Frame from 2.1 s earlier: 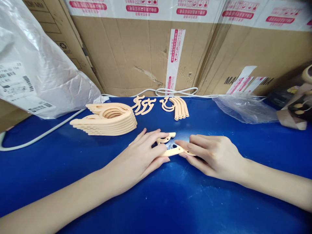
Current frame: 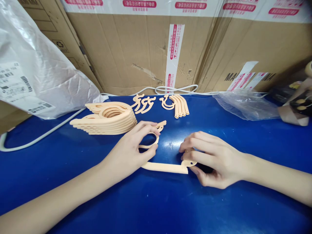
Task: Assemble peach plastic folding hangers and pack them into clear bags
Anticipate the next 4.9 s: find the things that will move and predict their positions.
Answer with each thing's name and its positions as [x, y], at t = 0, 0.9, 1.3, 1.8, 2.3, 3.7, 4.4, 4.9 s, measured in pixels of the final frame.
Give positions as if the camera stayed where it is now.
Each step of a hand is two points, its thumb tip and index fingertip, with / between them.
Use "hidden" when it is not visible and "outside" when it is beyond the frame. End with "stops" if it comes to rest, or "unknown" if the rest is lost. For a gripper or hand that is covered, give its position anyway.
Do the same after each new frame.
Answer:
peach folding hanger: [156, 156] [155, 155] [156, 150] [158, 149] [159, 146] [166, 153] stops
left hand: [156, 143]/[161, 139] [159, 144]/[159, 132] [158, 146]/[159, 134] [155, 141]/[162, 138] [146, 137]/[160, 133] [170, 172]/[171, 132] [170, 173]/[171, 132] [170, 172]/[171, 135]
right hand: [191, 165]/[184, 165] [189, 171]/[188, 174] [189, 157]/[179, 160] [188, 146]/[177, 146] [185, 153]/[179, 148] [184, 143]/[186, 142] [186, 150]/[196, 156] [185, 151]/[198, 156]

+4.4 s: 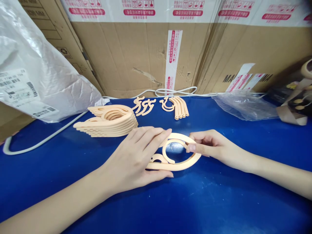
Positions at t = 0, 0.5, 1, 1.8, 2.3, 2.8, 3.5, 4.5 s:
peach folding hanger: [168, 153] [169, 154] [168, 153] [168, 156] [168, 154] [168, 154] [128, 110] [107, 111]
left hand: [171, 173]/[171, 133] [171, 172]/[172, 136] [169, 166]/[172, 135] [170, 177]/[171, 136] [159, 154]/[169, 133] [163, 160]/[168, 135] [124, 129]/[131, 92] [99, 121]/[105, 99]
right hand: [186, 150]/[196, 156] [185, 151]/[198, 156] [186, 150]/[199, 156] [185, 151]/[196, 159] [185, 152]/[197, 157] [186, 150]/[197, 156] [190, 136]/[186, 139] [186, 157]/[175, 141]

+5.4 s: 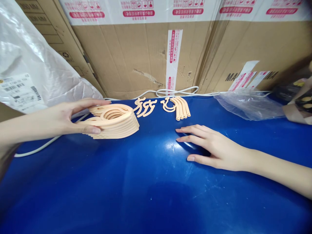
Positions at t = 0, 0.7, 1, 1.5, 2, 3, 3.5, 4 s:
left hand: [102, 128]/[107, 103] [89, 130]/[94, 101] [91, 128]/[95, 101] [93, 128]/[95, 101] [91, 131]/[96, 103] [93, 132]/[97, 100] [95, 134]/[99, 103] [94, 136]/[97, 100]

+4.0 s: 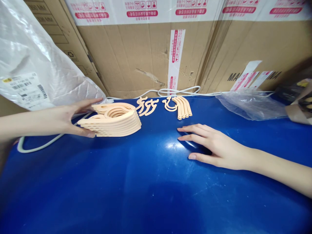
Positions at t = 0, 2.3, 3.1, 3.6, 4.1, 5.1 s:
pair of long peach hanger arms: [187, 105] [187, 105] [187, 105] [195, 103] [181, 144] [183, 171]
left hand: [98, 133]/[100, 99] [119, 115]/[110, 71] [171, 156]/[175, 137] [169, 156]/[172, 138] [172, 155]/[172, 133] [165, 150]/[172, 144]

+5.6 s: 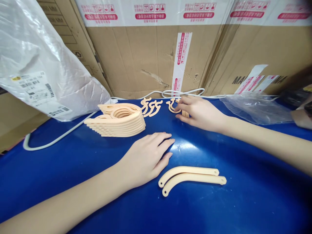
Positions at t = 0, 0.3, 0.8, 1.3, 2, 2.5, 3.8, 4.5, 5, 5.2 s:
peach hanger hook: [173, 108] [173, 108] [173, 108] [173, 108] [169, 105] [162, 145] [160, 149] stops
pair of short peach hanger end pieces: [155, 109] [155, 109] [155, 109] [155, 109] [155, 109] [155, 109] [152, 110] [154, 116] [156, 120] [163, 122]
left hand: [171, 152]/[175, 142] [170, 153]/[175, 143] [169, 153]/[174, 143] [169, 153]/[174, 144] [167, 150]/[172, 141] [157, 140]/[156, 143] [154, 143]/[151, 146] stops
right hand: [178, 116]/[175, 113] [166, 110]/[155, 109] [162, 108]/[148, 109] [170, 104]/[173, 103] [169, 107]/[171, 107] [164, 152]/[169, 153] [155, 107]/[150, 103] [158, 115]/[154, 110] [163, 116]/[165, 111] [175, 121]/[178, 118]

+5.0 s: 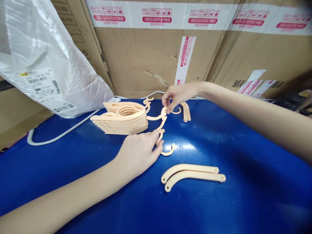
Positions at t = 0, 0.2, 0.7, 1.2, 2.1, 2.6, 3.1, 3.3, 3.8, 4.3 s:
peach hanger hook: [164, 147] [164, 148] [168, 151] [170, 150] [171, 151] [172, 148] [169, 144] [169, 143] [169, 142] [196, 158]
pair of short peach hanger end pieces: [160, 118] [167, 121] [189, 137] [191, 135] [190, 136] [193, 136] [189, 136] [189, 136] [190, 136] [192, 135]
left hand: [158, 141]/[155, 145] [158, 141]/[154, 146] [166, 140]/[162, 140] [182, 158]/[181, 138] [179, 153]/[181, 139] [174, 154]/[167, 151] [164, 146]/[164, 148] [163, 146]/[164, 147] [166, 145]/[166, 149] [192, 174]/[197, 171]
right hand: [166, 115]/[168, 111] [178, 120]/[181, 117] [201, 142]/[197, 137] [202, 138]/[196, 132] [202, 137]/[194, 127] [210, 129]/[200, 138] [207, 144]/[199, 149] [210, 148]/[199, 149] [209, 144]/[196, 147] [196, 145]/[185, 136]

